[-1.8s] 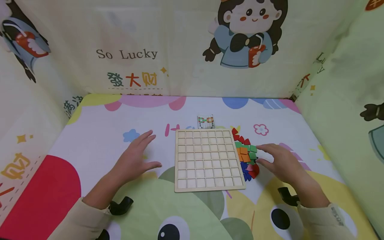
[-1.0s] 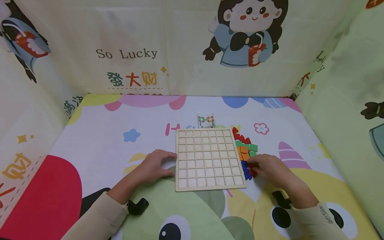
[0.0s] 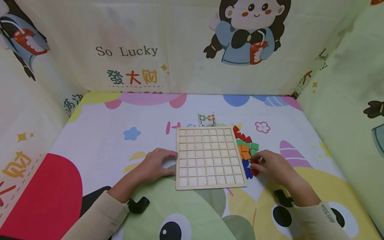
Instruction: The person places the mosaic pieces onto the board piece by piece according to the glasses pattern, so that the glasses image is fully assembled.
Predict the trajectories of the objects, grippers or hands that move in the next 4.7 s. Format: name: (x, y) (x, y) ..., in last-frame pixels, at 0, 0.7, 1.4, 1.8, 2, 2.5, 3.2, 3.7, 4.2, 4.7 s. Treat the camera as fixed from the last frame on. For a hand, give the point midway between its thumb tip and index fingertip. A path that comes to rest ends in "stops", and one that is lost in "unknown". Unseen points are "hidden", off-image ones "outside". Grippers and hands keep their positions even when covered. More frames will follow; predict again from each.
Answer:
red quarter-circle piece: (255, 162) (255, 163) (255, 163) (251, 161) (245, 157) (220, 148) (193, 141) (185, 139) stops
right hand: (253, 166) (253, 166) (252, 167) (249, 163) (244, 160) (219, 151) (191, 142) (182, 140) stops

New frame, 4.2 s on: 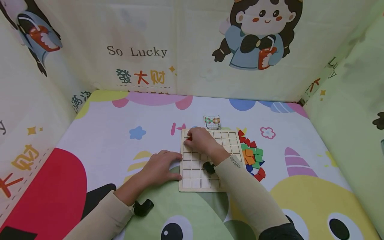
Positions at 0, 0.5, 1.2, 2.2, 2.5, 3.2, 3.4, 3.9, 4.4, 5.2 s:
right hand: (186, 141) (187, 141) (199, 140) (241, 154) (248, 158) (251, 162) (252, 163) (251, 164) (251, 163) (258, 158)

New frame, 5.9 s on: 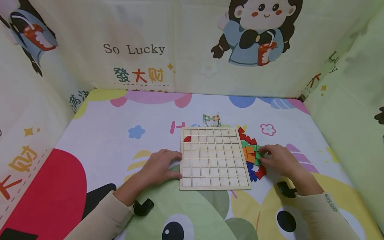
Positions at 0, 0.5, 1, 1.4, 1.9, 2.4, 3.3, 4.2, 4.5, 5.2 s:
green square piece: (259, 154) (246, 148) (220, 141) (206, 140) (198, 139) (195, 139) stops
right hand: (260, 158) (247, 152) (221, 143) (207, 140) (197, 139) (194, 139) (214, 133) (257, 145) (261, 148) (262, 151)

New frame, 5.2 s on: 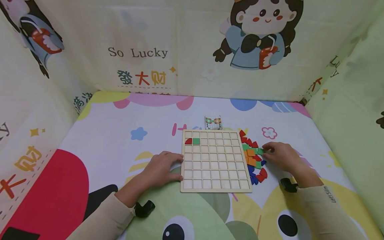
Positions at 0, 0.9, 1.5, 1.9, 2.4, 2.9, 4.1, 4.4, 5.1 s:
green square piece: (260, 151) (258, 150) (240, 148) (225, 146) (204, 146) (192, 147) (188, 149) stops
right hand: (263, 154) (260, 152) (243, 150) (227, 147) (205, 147) (192, 149) (187, 149) (191, 147) (222, 145)

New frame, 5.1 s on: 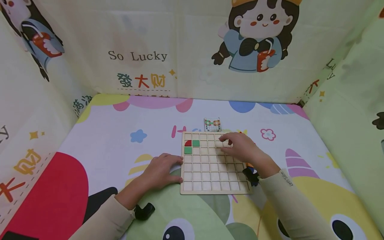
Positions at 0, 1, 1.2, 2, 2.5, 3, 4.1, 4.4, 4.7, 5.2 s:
green square piece: (254, 153) (254, 153) (255, 152) (254, 151) (255, 151) (248, 148) (214, 148) (209, 149) (206, 149) (204, 150)
right hand: (221, 146) (254, 153) (255, 152) (254, 153) (255, 154) (250, 150) (215, 150) (210, 150) (206, 150) (205, 151)

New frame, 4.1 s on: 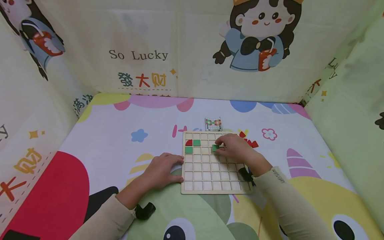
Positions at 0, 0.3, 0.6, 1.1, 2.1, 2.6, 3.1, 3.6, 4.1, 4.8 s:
green square piece: (215, 148) (210, 149) (207, 149) stops
red quarter-circle piece: (254, 144) (254, 144) (254, 144) (254, 144) (254, 144) (255, 144) (255, 144) (258, 143) (259, 144) (246, 139)
right hand: (216, 149) (211, 150) (207, 150) (205, 151) (205, 151) (226, 142) (254, 145) (257, 146) (258, 147) (245, 143)

